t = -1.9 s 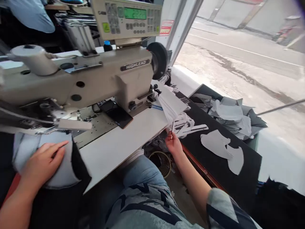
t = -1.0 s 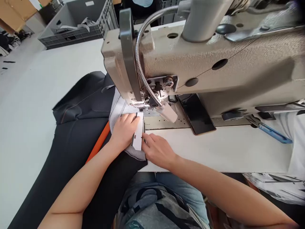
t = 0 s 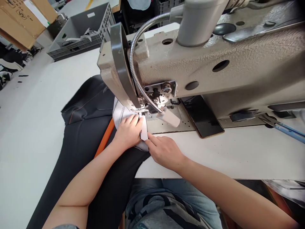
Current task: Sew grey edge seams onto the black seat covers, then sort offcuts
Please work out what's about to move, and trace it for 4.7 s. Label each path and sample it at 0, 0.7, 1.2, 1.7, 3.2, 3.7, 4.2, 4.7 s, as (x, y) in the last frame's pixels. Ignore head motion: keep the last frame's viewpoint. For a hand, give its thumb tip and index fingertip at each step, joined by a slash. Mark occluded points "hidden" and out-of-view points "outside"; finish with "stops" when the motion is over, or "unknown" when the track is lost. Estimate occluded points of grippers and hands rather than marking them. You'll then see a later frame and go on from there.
black seat cover with orange stripe and grey panel: (99, 145) (97, 151) (97, 152) (99, 146) (97, 129) stops
narrow grey fabric strip: (143, 128) (143, 123) (144, 124) (143, 124) hidden hidden hidden (131, 90)
left hand: (141, 129)/(142, 118) (138, 134)/(134, 127) (139, 140)/(144, 139) (140, 137)/(144, 136) (139, 119)/(138, 122) (138, 116)/(138, 118) (139, 113)/(137, 116) (137, 112)/(136, 116)
right hand: (152, 143)/(147, 141) (143, 139)/(153, 143) (154, 132)/(153, 132) (150, 135)/(150, 135) (150, 124)/(145, 118) (151, 124)/(146, 117) (151, 124)/(146, 120) (151, 123)/(147, 120)

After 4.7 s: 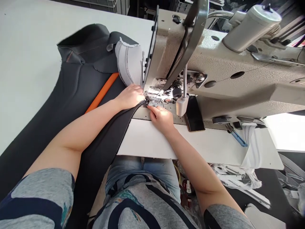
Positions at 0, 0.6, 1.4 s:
black seat cover with orange stripe and grey panel: (95, 102) (86, 115) (70, 129)
narrow grey fabric strip: (143, 73) (140, 87) (133, 98)
left hand: (142, 97)/(138, 101) (139, 108)/(135, 110) (110, 111)/(114, 101)

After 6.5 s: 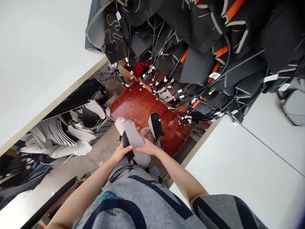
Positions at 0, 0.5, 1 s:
bundle of grey and black fabric pieces: (132, 141) (86, 166) (68, 184)
left hand: (133, 146)/(133, 139) (91, 166)/(89, 166) (80, 177)/(82, 184)
right hand: (134, 150)/(133, 138) (150, 135)/(150, 134) (149, 127)/(150, 126)

